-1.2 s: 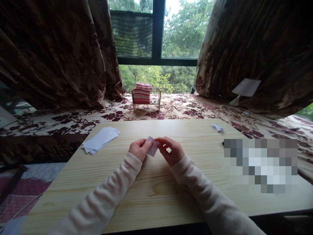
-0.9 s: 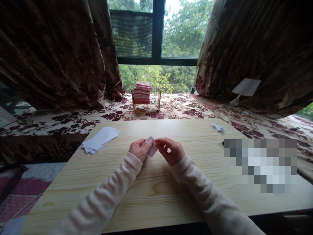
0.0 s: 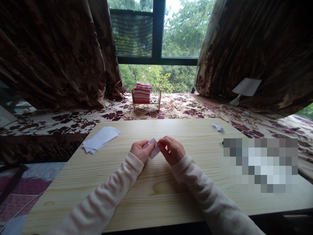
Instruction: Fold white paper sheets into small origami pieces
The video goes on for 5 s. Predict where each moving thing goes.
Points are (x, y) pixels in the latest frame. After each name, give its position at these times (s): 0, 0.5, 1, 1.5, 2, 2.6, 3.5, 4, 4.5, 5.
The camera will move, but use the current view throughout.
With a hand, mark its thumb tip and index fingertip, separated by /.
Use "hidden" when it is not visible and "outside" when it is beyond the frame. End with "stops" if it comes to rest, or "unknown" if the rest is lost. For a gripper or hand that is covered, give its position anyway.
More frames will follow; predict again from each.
left hand: (158, 144)/(157, 146) (157, 145)/(157, 148) (157, 146)/(157, 150) (159, 147)/(155, 153) (156, 146)/(156, 148) (159, 146)/(160, 149) (158, 145)/(158, 144) (157, 143)/(157, 142) stops
right hand: (160, 144)/(158, 146) (161, 144)/(160, 146) (160, 145)/(159, 147) (160, 146)/(159, 147) (159, 142)/(158, 145) (161, 142)/(164, 149) (159, 143)/(162, 151) (159, 142)/(159, 145) (160, 143)/(159, 138) (160, 144)/(158, 142)

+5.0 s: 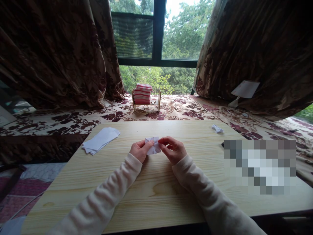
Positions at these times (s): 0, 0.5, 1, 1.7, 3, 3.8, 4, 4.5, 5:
left hand: (155, 141)/(156, 141) (155, 142)/(156, 142) (156, 142)/(157, 142) (156, 143)/(156, 143) (154, 142)/(155, 147) (153, 143)/(154, 148) (154, 144)/(156, 145) (156, 142)/(156, 145) (155, 144)/(154, 144)

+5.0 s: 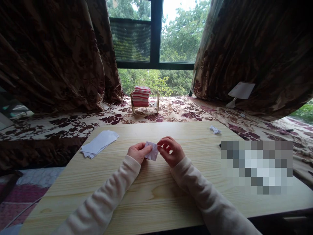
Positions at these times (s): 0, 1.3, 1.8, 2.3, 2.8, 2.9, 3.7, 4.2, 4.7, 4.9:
left hand: (153, 146)/(152, 146) (155, 146)/(153, 145) (155, 146)/(154, 146) (151, 140)/(153, 145) (154, 145)/(153, 147) (155, 145)/(154, 147) (154, 145)/(154, 149) (154, 145)/(155, 148) (156, 150)/(156, 150) (155, 149)/(156, 150)

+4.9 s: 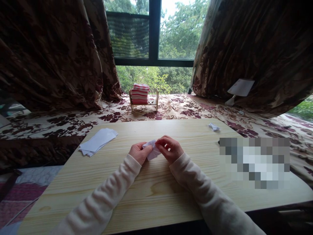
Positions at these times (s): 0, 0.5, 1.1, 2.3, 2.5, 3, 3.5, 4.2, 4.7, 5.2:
small folded white origami paper: (152, 149) (152, 149) (154, 147) (154, 148) (154, 150) (155, 148) (155, 138) (150, 139) stops
left hand: (154, 147)/(155, 147) (152, 141)/(154, 145) (152, 140)/(154, 146) (156, 146)/(156, 146) (156, 147)/(156, 149) (155, 146)/(154, 148) (149, 138)/(153, 145) (150, 141)/(149, 146) stops
right hand: (158, 146)/(156, 146) (156, 144)/(157, 147) (157, 142)/(158, 147) (156, 142)/(158, 148) (155, 145)/(160, 151) (159, 139)/(163, 151) (163, 139)/(160, 138) (154, 147)/(152, 147) (155, 146)/(153, 147) (156, 144)/(155, 145)

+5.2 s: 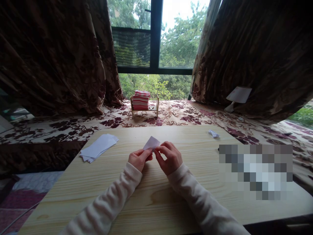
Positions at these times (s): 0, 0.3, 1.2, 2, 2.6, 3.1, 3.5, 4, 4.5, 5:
small folded white origami paper: (152, 144) (152, 145) (150, 144) (151, 145) (151, 147) (152, 151) (151, 154) stops
right hand: (157, 151)/(156, 152) (157, 151)/(155, 151) (154, 149)/(155, 152) (155, 148)/(156, 153) (154, 151)/(154, 156) (157, 150)/(157, 149) (156, 152)/(152, 149) (155, 154)/(149, 152) (156, 152)/(153, 151) (155, 153)/(150, 152)

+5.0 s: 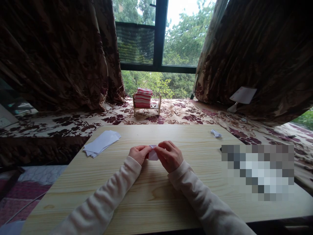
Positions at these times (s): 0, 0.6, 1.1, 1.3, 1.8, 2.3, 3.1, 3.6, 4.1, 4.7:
small folded white origami paper: (153, 153) (152, 151) (154, 152) (154, 153) (154, 151) (156, 148) (155, 146) (155, 146) (158, 145) (154, 142)
right hand: (158, 150)/(153, 149) (159, 149)/(156, 145) (157, 149)/(157, 152) (158, 149)/(157, 154) (160, 147)/(160, 149) (166, 142)/(164, 138) (158, 150)/(153, 150) (158, 149)/(157, 149) (160, 149)/(160, 150) (163, 144)/(163, 142)

